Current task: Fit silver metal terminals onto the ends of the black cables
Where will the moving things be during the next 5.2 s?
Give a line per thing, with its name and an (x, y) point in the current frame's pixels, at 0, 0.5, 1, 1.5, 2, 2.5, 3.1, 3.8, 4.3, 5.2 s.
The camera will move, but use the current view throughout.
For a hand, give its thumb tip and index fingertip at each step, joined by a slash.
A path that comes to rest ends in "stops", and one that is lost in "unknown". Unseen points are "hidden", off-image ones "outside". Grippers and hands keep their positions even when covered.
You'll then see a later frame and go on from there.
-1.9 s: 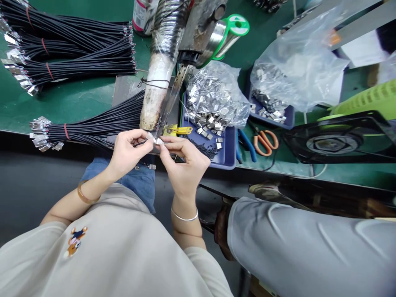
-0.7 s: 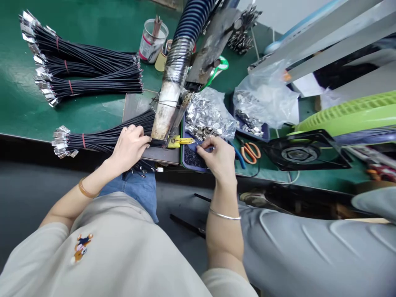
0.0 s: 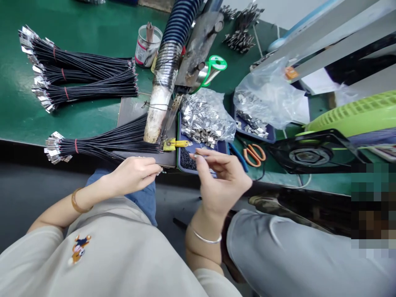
single black cable: (141, 167) (141, 159) (141, 160) (139, 162) (141, 158) (143, 155) stops
silver metal terminal: (194, 156) (162, 157) (158, 160) (156, 163) (160, 161) (160, 153) stops
left hand: (155, 171)/(156, 175) (157, 165)/(154, 163) (162, 164)/(152, 173) (160, 170)/(153, 174) (157, 163)/(155, 165) (156, 155)/(156, 160) (157, 152)/(156, 158) (156, 154)/(157, 157) (157, 154)/(158, 158) (156, 153)/(159, 154)
right hand: (197, 156)/(199, 162) (166, 161)/(164, 163) (160, 163)/(157, 164) (158, 166)/(155, 166) (167, 169)/(165, 169) (164, 162)/(161, 166) (162, 160)/(160, 166) (164, 158)/(162, 163) (164, 159)/(163, 165) (162, 155)/(161, 160)

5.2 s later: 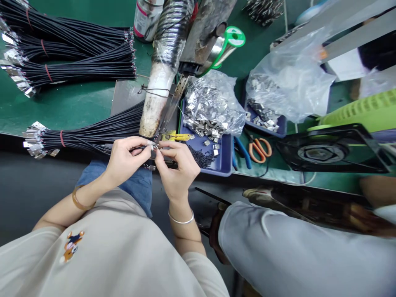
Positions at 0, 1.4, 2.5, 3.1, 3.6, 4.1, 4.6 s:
single black cable: (137, 149) (134, 171) (134, 157) (135, 159) (133, 159) (137, 152) (138, 151)
silver metal terminal: (155, 147) (158, 160) (157, 150) (157, 148) (159, 157) (157, 150) (154, 149)
left hand: (151, 148)/(155, 149) (150, 165)/(153, 169) (152, 160)/(150, 159) (151, 162)/(147, 163) (154, 163)/(151, 163) (154, 151)/(150, 155) (153, 149)/(151, 153)
right hand: (158, 150)/(156, 156) (156, 167)/(156, 170) (173, 159)/(176, 160) (158, 155)/(156, 165) (172, 156)/(175, 159) (160, 154)/(160, 158) (158, 150)/(160, 154)

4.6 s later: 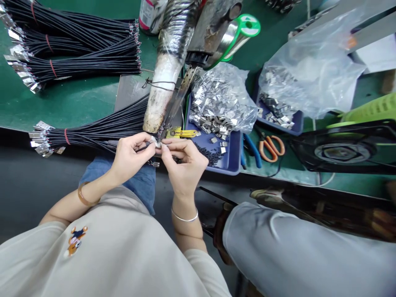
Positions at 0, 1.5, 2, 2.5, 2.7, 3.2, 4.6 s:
bundle of black cables with red band: (92, 134) (94, 132) (95, 121) (94, 125) stops
single black cable: (141, 147) (127, 161) (127, 161) hidden hidden hidden hidden
single black cable: hidden hidden hidden (133, 145) (136, 153) (137, 149) (137, 147)
silver metal terminal: (158, 145) (146, 170) stops
silver metal terminal: hidden hidden (197, 136) (216, 141) (195, 156) (156, 150) (160, 151)
left hand: (157, 145)/(155, 150) (104, 119)/(99, 119) (114, 111)/(112, 109) (145, 148)/(147, 150) (152, 154)/(151, 158) (154, 154)/(149, 160) (154, 154)/(154, 156)
right hand: (162, 146)/(164, 150) (199, 139)/(202, 145) (198, 140)/(195, 144) (218, 140)/(223, 150) (199, 152)/(202, 162) (158, 154)/(155, 155) (169, 161)/(168, 159)

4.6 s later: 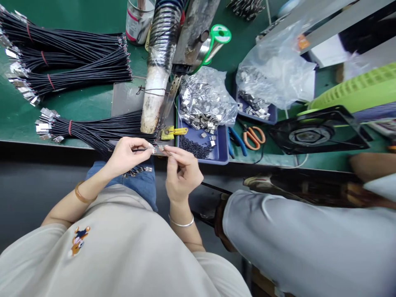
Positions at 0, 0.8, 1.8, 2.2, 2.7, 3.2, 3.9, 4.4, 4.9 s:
silver metal terminal: (159, 149) (157, 143) (158, 147) (159, 145) (159, 144) (159, 143) stops
left hand: (154, 153)/(154, 155) (153, 144)/(155, 145) (153, 149)/(155, 153) (154, 146)/(155, 152) (154, 145)/(154, 152) (154, 146)/(157, 148) (155, 145)/(157, 146) stops
right hand: (168, 158)/(168, 156) (160, 150)/(157, 155) (162, 148)/(162, 152) (161, 149)/(163, 155) (162, 147)/(166, 153) (161, 147)/(163, 154) (161, 147)/(161, 153) stops

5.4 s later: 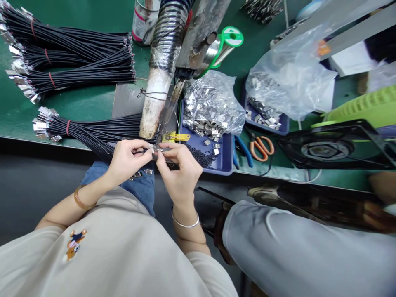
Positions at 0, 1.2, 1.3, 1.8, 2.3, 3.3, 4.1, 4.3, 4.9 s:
single black cable: (139, 151) (137, 153) (137, 151) (137, 153) (135, 165) (133, 159) (136, 156) stops
silver metal terminal: (157, 149) (155, 150) (154, 149) (154, 151) (156, 168) (151, 162) (156, 157) (156, 154) (156, 151)
left hand: (152, 152)/(153, 153) (150, 152)/(153, 153) (151, 151)/(153, 152) (151, 155)/(152, 155) (148, 167)/(151, 173) (149, 165)/(148, 167) (152, 162)/(149, 165) (149, 162)/(148, 162) (148, 160)/(145, 160)
right hand: (160, 153)/(159, 161) (158, 154)/(154, 160) (158, 154)/(156, 159) (156, 158)/(154, 162) (160, 159)/(164, 163) (152, 162)/(151, 166) (194, 148)/(196, 150) (204, 148)/(206, 151) (159, 155)/(156, 163)

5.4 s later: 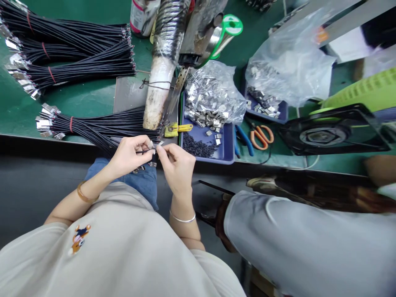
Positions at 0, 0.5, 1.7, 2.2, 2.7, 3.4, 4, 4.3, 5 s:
silver metal terminal: (160, 144) (162, 146) (163, 152) (139, 177) stops
silver metal terminal: hidden hidden hidden hidden (197, 136) (160, 143) (157, 145) (155, 148) (154, 150)
left hand: (152, 153)/(150, 154) (156, 146)/(156, 149) (156, 152)/(155, 155) (141, 141)/(144, 140) (142, 140)/(142, 143) (154, 150)/(155, 151) (157, 153)/(154, 155) (159, 155)/(154, 158) (157, 155)/(149, 163)
right hand: (158, 146)/(160, 159) (169, 150)/(169, 151) (179, 146)/(179, 148) (213, 133)/(218, 138) (197, 136)/(201, 140) (165, 147)/(162, 149) (160, 150)/(156, 151) (160, 151)/(155, 153) (157, 151)/(155, 153)

